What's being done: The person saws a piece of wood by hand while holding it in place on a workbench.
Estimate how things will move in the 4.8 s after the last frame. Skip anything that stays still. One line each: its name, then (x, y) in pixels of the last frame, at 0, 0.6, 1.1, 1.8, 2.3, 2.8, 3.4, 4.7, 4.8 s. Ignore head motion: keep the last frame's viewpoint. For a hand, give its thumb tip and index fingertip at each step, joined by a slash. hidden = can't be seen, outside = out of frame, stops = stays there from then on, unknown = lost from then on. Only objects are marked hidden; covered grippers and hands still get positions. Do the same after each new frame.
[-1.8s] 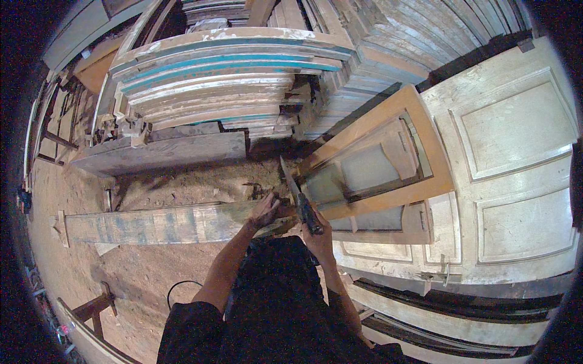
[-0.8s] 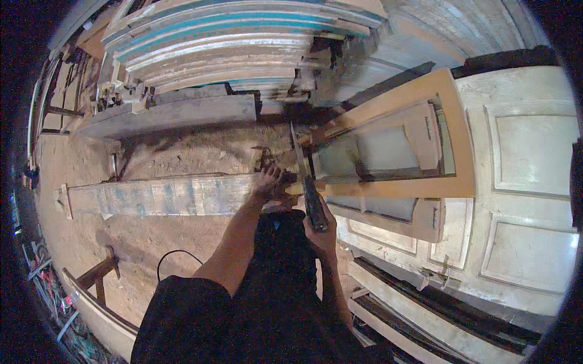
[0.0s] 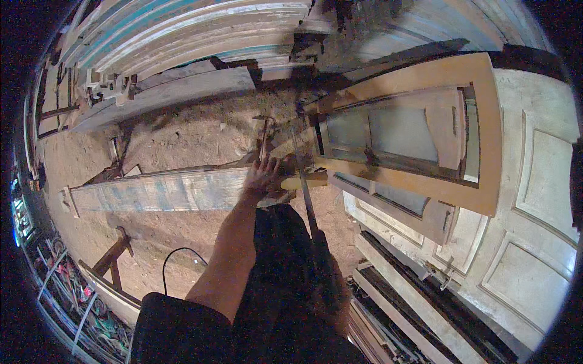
hand saw with black handle: (313, 223) (315, 219) (310, 198) (313, 222) (314, 228) (317, 233) (305, 183) (306, 199) (305, 202)
right hand: (311, 261)/(325, 235) (311, 260)/(323, 231) (313, 253)/(325, 220) (311, 269)/(327, 239) (316, 289)/(329, 261) (314, 283)/(327, 251) (305, 238)/(315, 206) (306, 262)/(318, 232) (308, 265)/(319, 234)

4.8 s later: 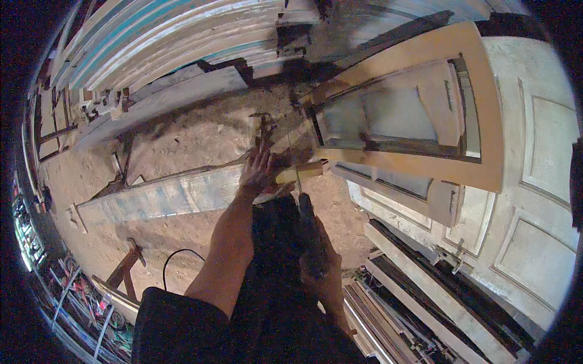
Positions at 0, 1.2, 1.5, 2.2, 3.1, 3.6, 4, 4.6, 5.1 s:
hand saw with black handle: (302, 194) (302, 186) (299, 176) (302, 181) (302, 208) (303, 208) (303, 202) (298, 184) (299, 196)
left hand: (270, 174)/(272, 153) (281, 183)/(274, 152) (281, 185)/(275, 154) (280, 183)/(274, 152) (275, 170)/(275, 150) (275, 172)/(277, 148) (274, 174)/(275, 149) (269, 173)/(272, 148) (268, 180)/(271, 152)
right hand: (309, 258)/(318, 225) (303, 242)/(318, 205) (305, 221)/(308, 193) (310, 231)/(321, 206) (311, 262)/(326, 235) (311, 264)/(326, 231) (307, 254)/(321, 225) (299, 241)/(315, 213) (301, 251)/(317, 221)

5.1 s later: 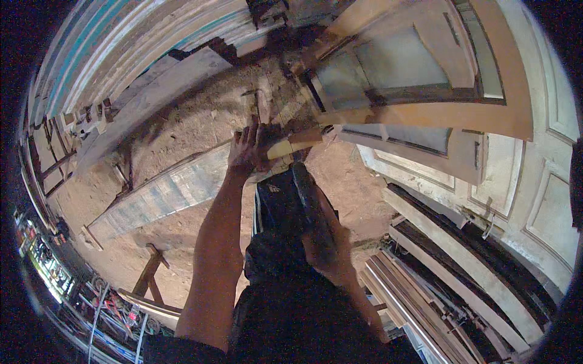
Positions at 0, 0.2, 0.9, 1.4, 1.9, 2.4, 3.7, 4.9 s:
hand saw with black handle: (296, 167) (304, 171) (306, 169) (310, 194) (305, 186) (307, 166) (294, 152) (316, 193)
left hand: (267, 157)/(265, 126) (275, 156)/(269, 125) (279, 155)/(269, 124) (282, 157)/(270, 124) (280, 154)/(272, 124) (280, 150)/(274, 122) stops
right hand: (308, 233)/(322, 195) (310, 234)/(324, 195) (316, 230)/(330, 195) (316, 246)/(333, 206) (314, 242)/(324, 199) (319, 229)/(336, 194) (305, 206)/(314, 176) (338, 258)/(352, 226)

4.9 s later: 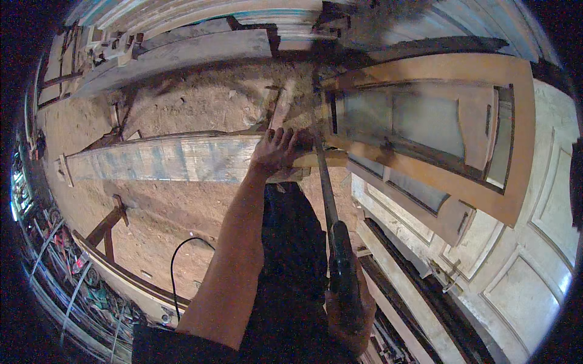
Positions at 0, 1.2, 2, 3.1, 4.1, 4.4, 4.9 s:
hand saw with black handle: (332, 216) (332, 206) (327, 207) (330, 205) (333, 206) (329, 203) (320, 211)
right hand: (336, 277)/(356, 253) (324, 259)/(345, 232) (313, 266)/(337, 233) (314, 259)/(337, 231) (318, 260)/(337, 227) (314, 259)/(334, 229) (308, 264)/(328, 237)

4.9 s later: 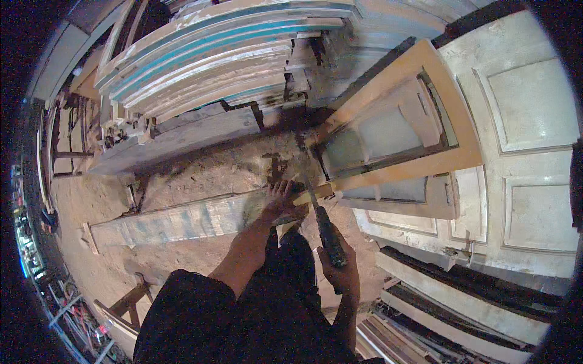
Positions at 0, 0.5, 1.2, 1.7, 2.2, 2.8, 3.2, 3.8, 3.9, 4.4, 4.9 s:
left hand: (298, 206)/(292, 180) (297, 195)/(292, 167) (302, 199)/(294, 169) (303, 186)/(301, 166) (296, 183)/(293, 161) (300, 186)/(297, 162) (300, 187)/(299, 164) (300, 190)/(302, 169) (300, 190)/(303, 169) (301, 192)/(304, 173) (300, 190)/(293, 163)

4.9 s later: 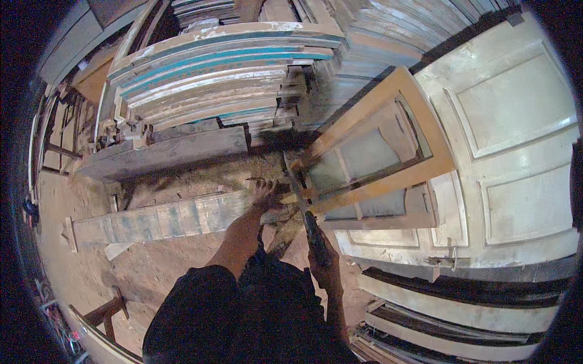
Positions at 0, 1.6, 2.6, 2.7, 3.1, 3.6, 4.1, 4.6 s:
left hand: (281, 206)/(274, 180) (280, 215)/(274, 192) (277, 203)/(277, 184) (277, 203)/(277, 184) (277, 207)/(274, 183) (281, 208)/(275, 183) (281, 217)/(270, 191) (281, 217)/(272, 192)
right hand: (308, 251)/(314, 230) (323, 253)/(322, 224) (307, 241)/(313, 218) (306, 240)/(312, 218) (304, 243)/(309, 223) (308, 244)/(314, 217) (310, 244)/(315, 223) (314, 245)/(319, 226)

